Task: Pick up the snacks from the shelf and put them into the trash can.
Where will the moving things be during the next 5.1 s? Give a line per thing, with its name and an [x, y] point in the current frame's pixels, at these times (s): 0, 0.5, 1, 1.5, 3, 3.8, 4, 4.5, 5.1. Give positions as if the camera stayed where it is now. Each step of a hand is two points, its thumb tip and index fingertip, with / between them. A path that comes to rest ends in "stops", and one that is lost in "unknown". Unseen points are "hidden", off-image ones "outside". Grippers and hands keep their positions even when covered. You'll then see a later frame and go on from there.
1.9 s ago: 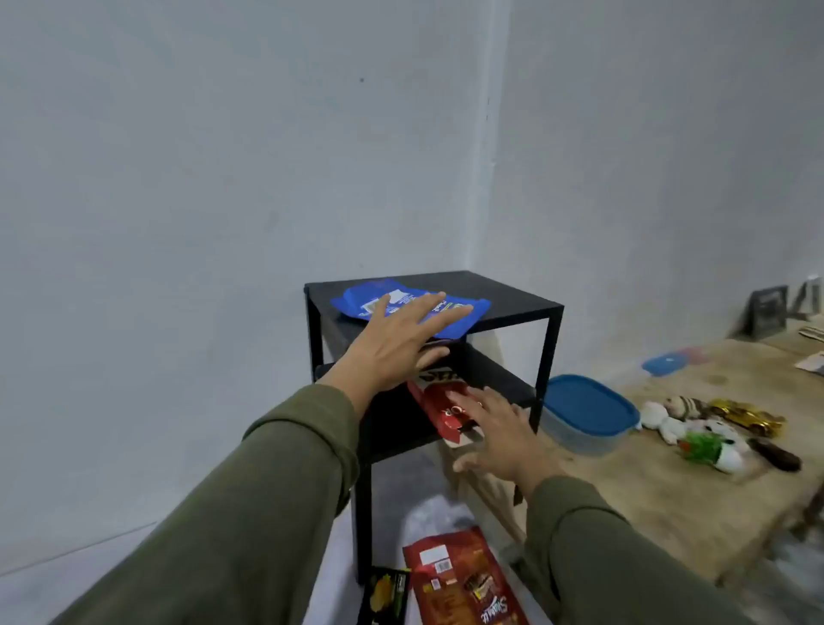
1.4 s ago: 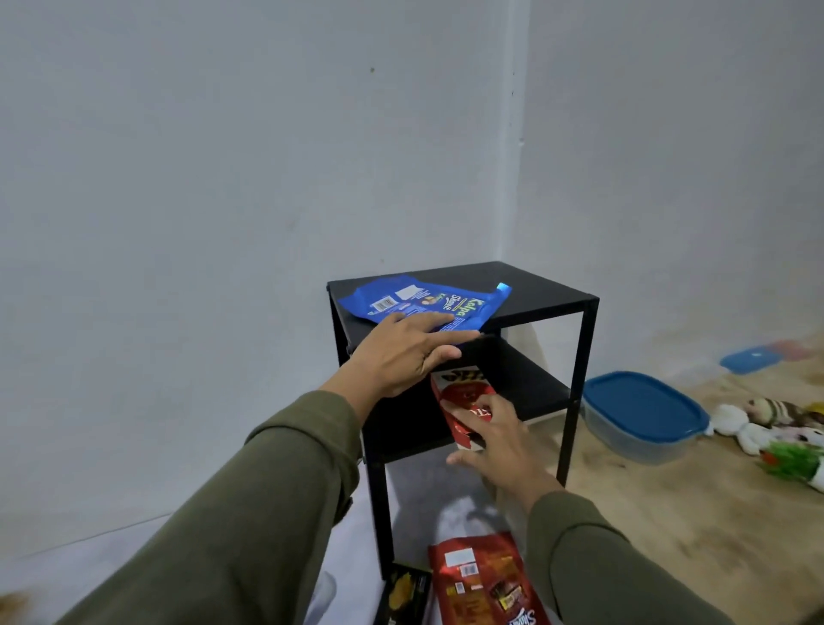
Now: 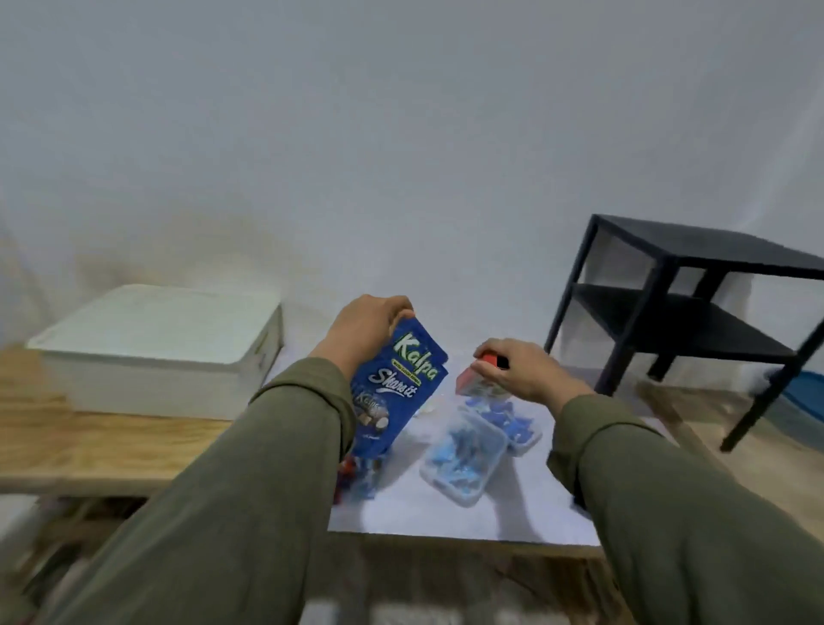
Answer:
blue Kalpa snack pouch: [394, 384] [58, 465] outside hidden outside hidden hidden hidden hidden
small red snack box: [479, 378] [168, 408] outside outside hidden hidden hidden hidden hidden
left hand: [407, 305]/[405, 311] [26, 389]/[37, 397] outside unknown
right hand: [471, 364]/[474, 359] [137, 390]/[141, 390] outside outside outside [10, 359]/[41, 309] [190, 339]/[213, 296] [485, 401]/[516, 365] [617, 515]/[662, 483]

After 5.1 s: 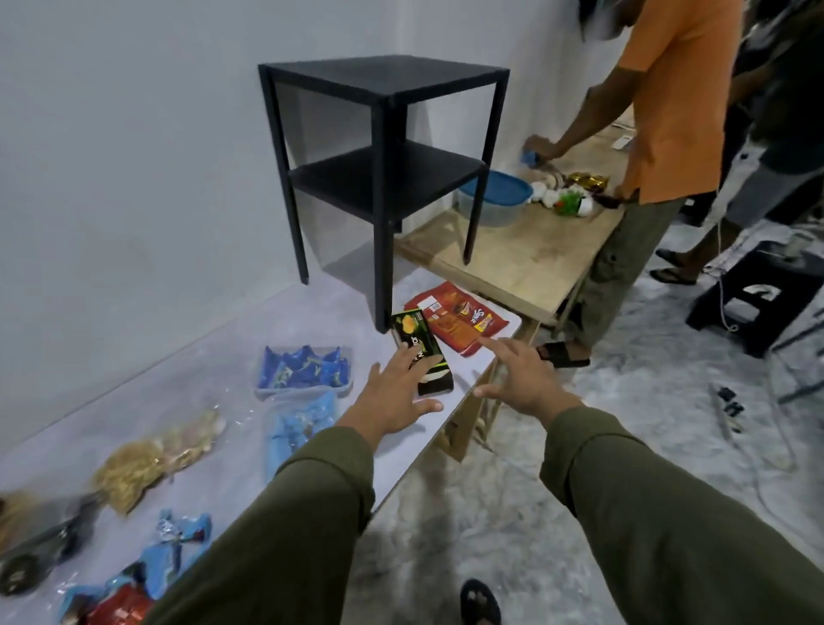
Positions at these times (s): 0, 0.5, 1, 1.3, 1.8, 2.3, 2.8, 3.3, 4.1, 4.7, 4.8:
black snack box: [421, 348] [421, 348] [424, 342] [421, 350] [364, 320] outside hidden hidden hidden hidden hidden
red Share It snack pouch: [456, 317] [456, 317] [464, 323] [465, 323] [457, 347] [199, 472] outside hidden hidden hidden hidden
left hand: [440, 399]/[436, 352] [450, 391]/[441, 349] [456, 373]/[447, 356] [444, 353]/[436, 333] [381, 298]/[370, 267] outside unknown
right hand: [472, 388]/[482, 334] [463, 360]/[454, 326] [468, 373]/[461, 361] [468, 344]/[458, 340] [428, 268]/[416, 259] outside unknown

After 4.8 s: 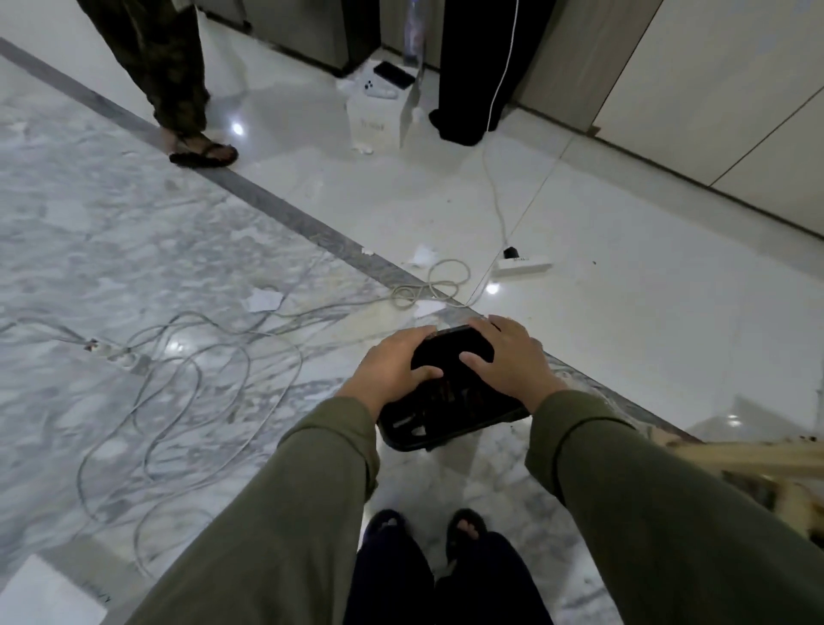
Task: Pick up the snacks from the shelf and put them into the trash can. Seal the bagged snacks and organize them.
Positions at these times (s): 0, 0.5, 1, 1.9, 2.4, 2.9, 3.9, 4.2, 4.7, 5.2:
black snack box: [446, 402] [460, 459] hidden hidden hidden hidden hidden hidden hidden hidden
left hand: [440, 368]/[432, 323] [643, 82]/[606, 7] unknown
right hand: [462, 349]/[470, 316] [704, 58]/outside unknown

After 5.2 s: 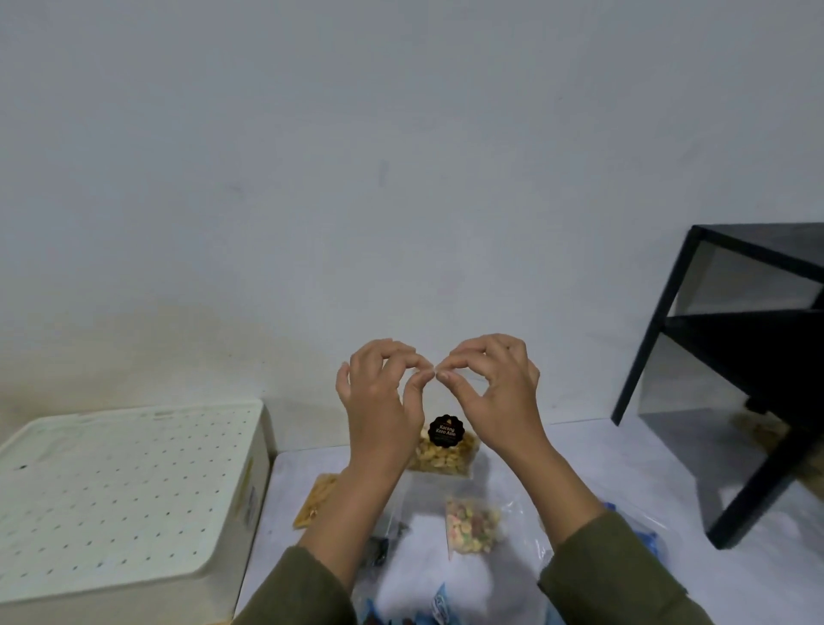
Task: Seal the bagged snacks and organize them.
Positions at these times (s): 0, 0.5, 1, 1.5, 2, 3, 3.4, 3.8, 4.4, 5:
clear bag of yellow snacks: [444, 436] [440, 452] [436, 446] [434, 451] [430, 464] [436, 447] [437, 446] [440, 447] [441, 439] [435, 435]
left hand: [423, 368]/[429, 365] [415, 383]/[424, 383] [413, 389]/[422, 389] [408, 390]/[420, 392] [402, 397]/[415, 397] [402, 395]/[421, 393] [408, 389]/[426, 391] [412, 380]/[426, 380] [437, 378]/[446, 374] [441, 378]/[440, 358]
right hand: [437, 366]/[435, 370] [430, 381]/[429, 385] [428, 387]/[427, 394] [432, 391]/[430, 398] [433, 397]/[432, 403] [439, 392]/[439, 398] [440, 389]/[443, 391] [455, 387]/[464, 396] [457, 382]/[460, 395] [447, 380]/[459, 388]

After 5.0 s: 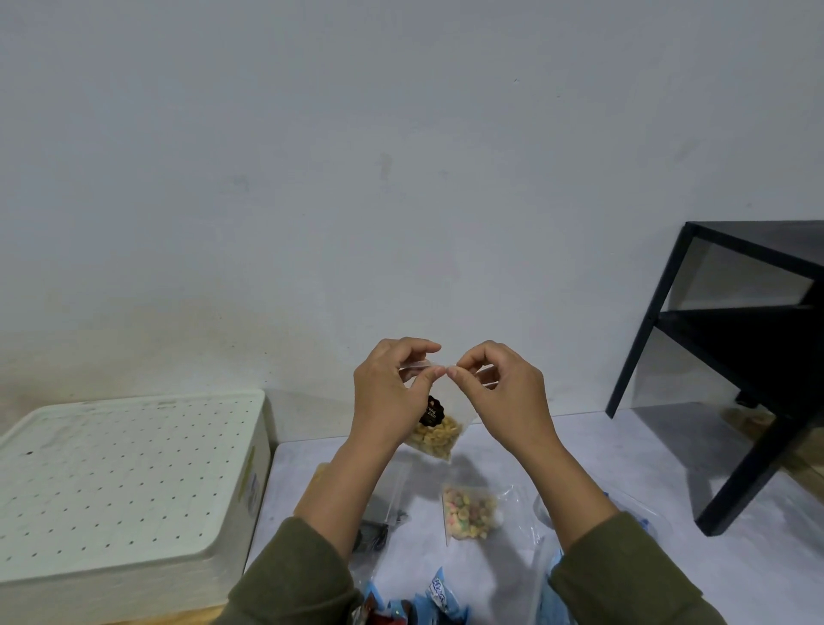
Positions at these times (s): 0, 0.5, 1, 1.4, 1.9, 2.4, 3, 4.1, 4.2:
clear bag of yellow snacks: [435, 420] [429, 417] [422, 427] [410, 426] [395, 440] [368, 479] [396, 454] [522, 414] [522, 410]
left hand: [441, 365]/[441, 346] [436, 363]/[437, 341] [426, 371]/[432, 342] [404, 361]/[405, 338] [399, 384]/[399, 349] [385, 413]/[382, 369] [402, 387]/[406, 351] [498, 399]/[510, 398] [499, 400]/[509, 394]
right hand: [447, 367]/[458, 375] [457, 366]/[456, 370] [452, 370]/[455, 370] [424, 392]/[434, 380] [417, 386]/[424, 377] [405, 418]/[415, 411] [444, 428]/[412, 412] [537, 388]/[525, 387] [536, 386]/[524, 386]

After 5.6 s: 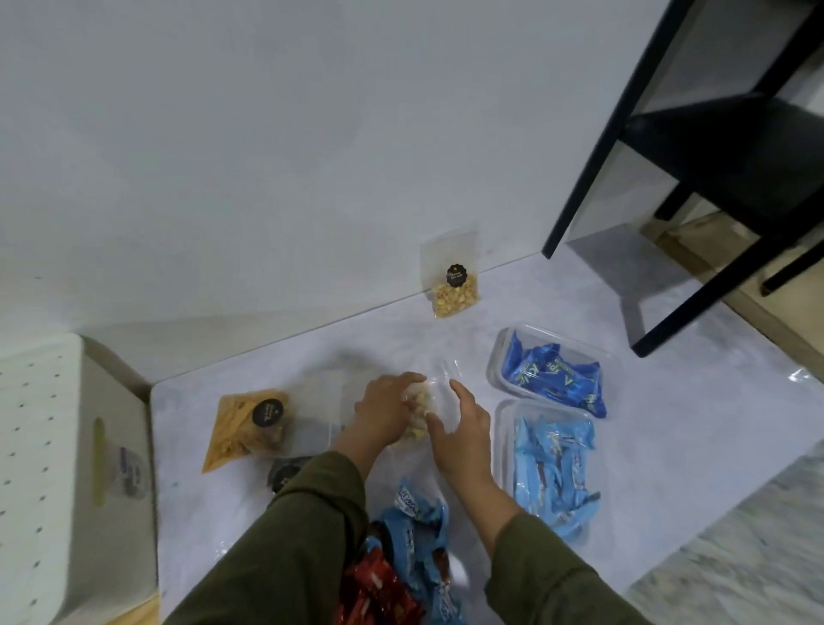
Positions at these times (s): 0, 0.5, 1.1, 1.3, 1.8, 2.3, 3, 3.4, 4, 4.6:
clear bag of pastel candies: [421, 407] [427, 378] [450, 293] [453, 296] [460, 315] [459, 328] [449, 338] [448, 342] [456, 347] [456, 343]
left hand: [419, 396]/[421, 378] [424, 368]/[427, 312] [413, 233]/[425, 204] [417, 215]/[440, 216] [454, 221]/[480, 220] [465, 249]/[484, 252] [437, 261]/[466, 265] [422, 268]/[449, 272] [446, 275]/[471, 285] [459, 266]/[481, 278]
right hand: [433, 410]/[452, 378] [448, 355]/[449, 310] [512, 254]/[533, 177] [501, 228]/[532, 142] [511, 215]/[493, 224] [508, 237]/[488, 248] [515, 262]/[492, 271] [499, 268]/[491, 279] [491, 271]/[483, 276] [499, 266]/[514, 270]

